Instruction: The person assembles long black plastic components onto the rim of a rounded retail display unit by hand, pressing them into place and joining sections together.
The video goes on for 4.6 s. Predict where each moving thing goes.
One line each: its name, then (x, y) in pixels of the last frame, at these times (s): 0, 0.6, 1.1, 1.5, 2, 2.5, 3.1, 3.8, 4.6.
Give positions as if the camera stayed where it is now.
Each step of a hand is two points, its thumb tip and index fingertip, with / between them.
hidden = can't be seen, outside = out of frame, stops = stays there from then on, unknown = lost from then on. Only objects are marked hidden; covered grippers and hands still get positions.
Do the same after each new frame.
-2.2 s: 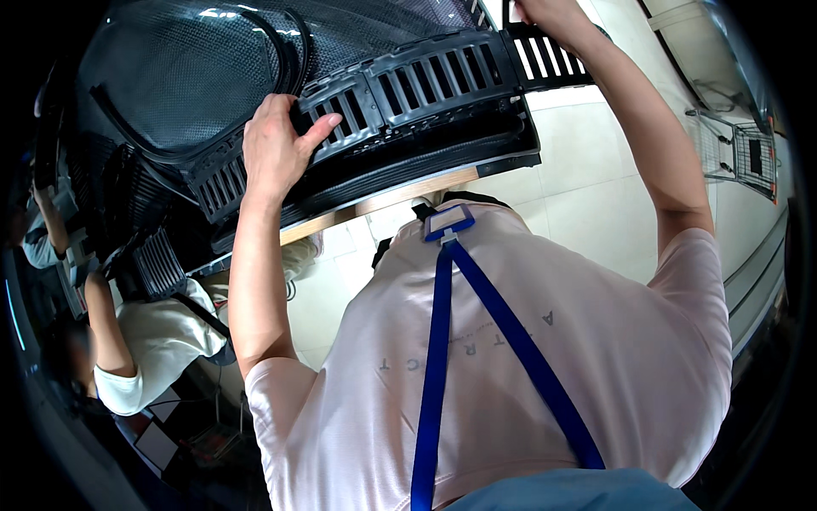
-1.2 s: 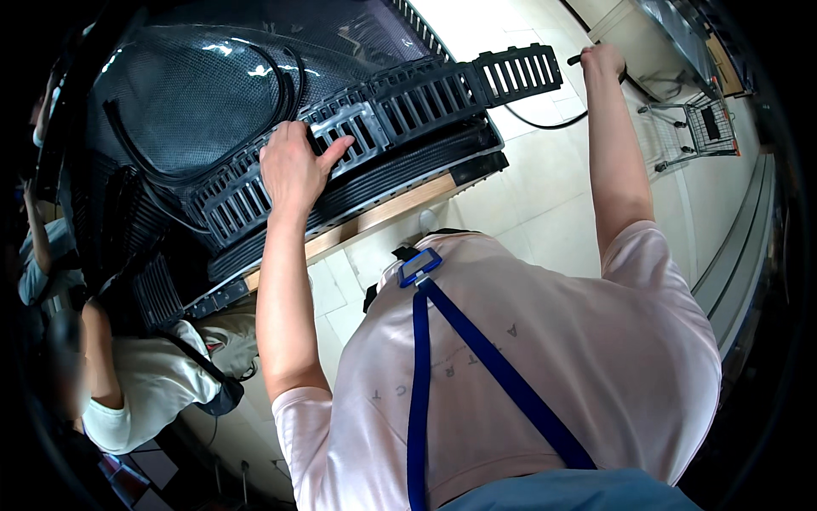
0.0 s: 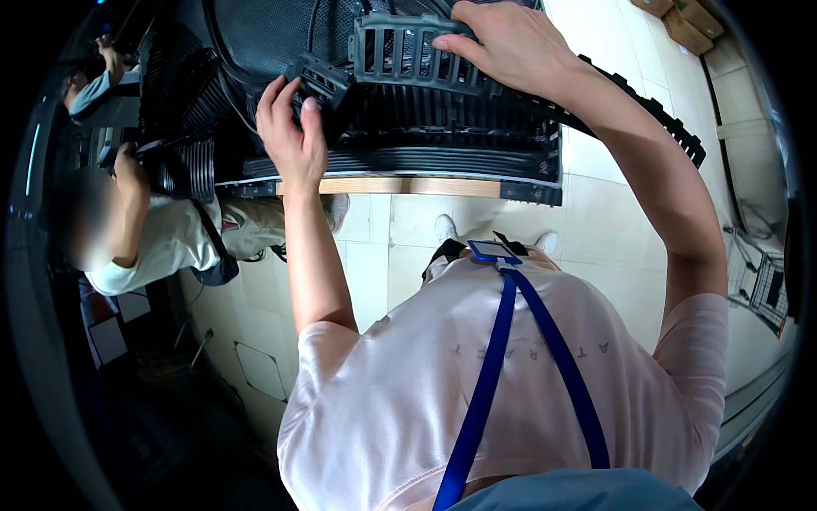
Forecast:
long black slotted plastic rail: (511, 70) (744, 118) hidden hidden hidden hidden hidden hidden hidden
left hand: (303, 96)/(286, 79) (668, 19)/(682, 8) unknown
right hand: (440, 50)/(464, 34) (729, 87)/(727, 81) unknown

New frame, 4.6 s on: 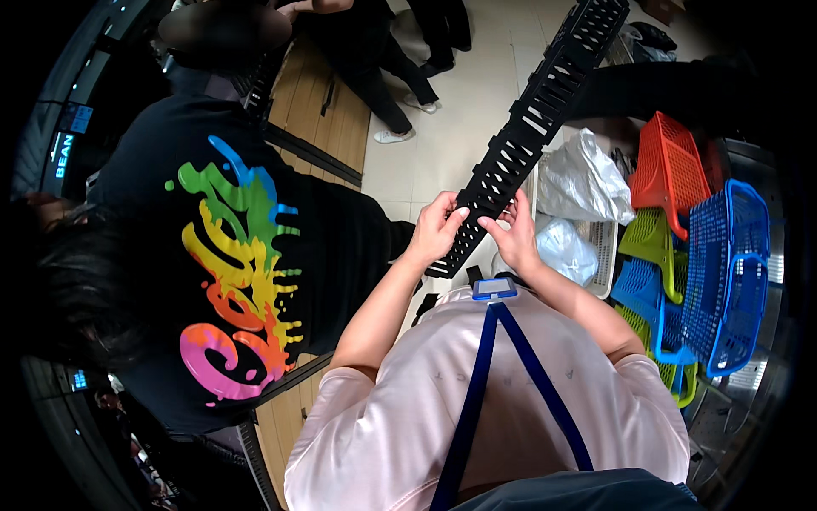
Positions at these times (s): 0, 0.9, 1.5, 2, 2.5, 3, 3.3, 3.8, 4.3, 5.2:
long black slotted plastic rail: (531, 130) (493, 12) outside outside outside outside outside outside outside outside
left hand: (463, 211)/(462, 205) (449, 36)/(450, 35) outside outside outside outside outside outside outside outside
right hand: (480, 221)/(507, 184) (465, 56)/(483, 45) outside outside outside outside outside outside outside outside

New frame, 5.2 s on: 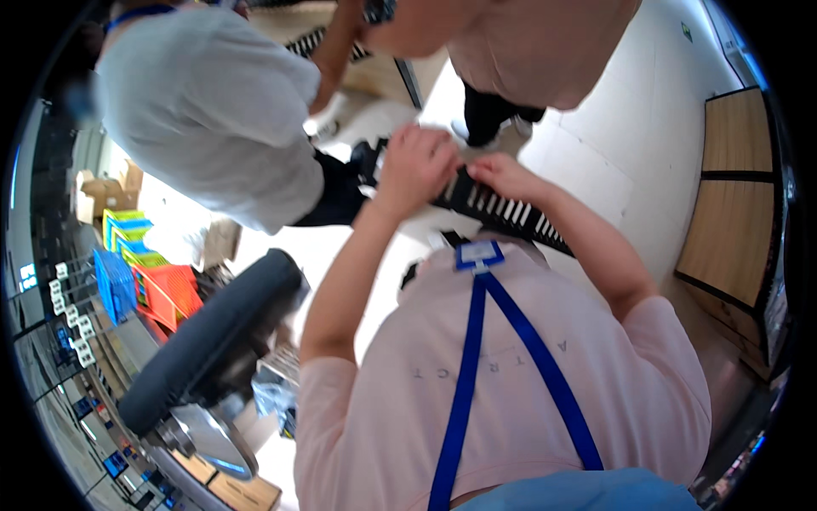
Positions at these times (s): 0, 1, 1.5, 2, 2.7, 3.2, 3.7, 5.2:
long black slotted plastic rail: (488, 203) (499, 176) (489, 179) (476, 181) (475, 170) (471, 171) (468, 161) (464, 151)
right hand: (467, 170)/(470, 182) (468, 147)/(474, 154) (468, 160)/(472, 168) (464, 158)/(469, 167) (455, 145)/(462, 153) (449, 141)/(456, 151) (439, 133)/(443, 143) (397, 113)/(406, 126)

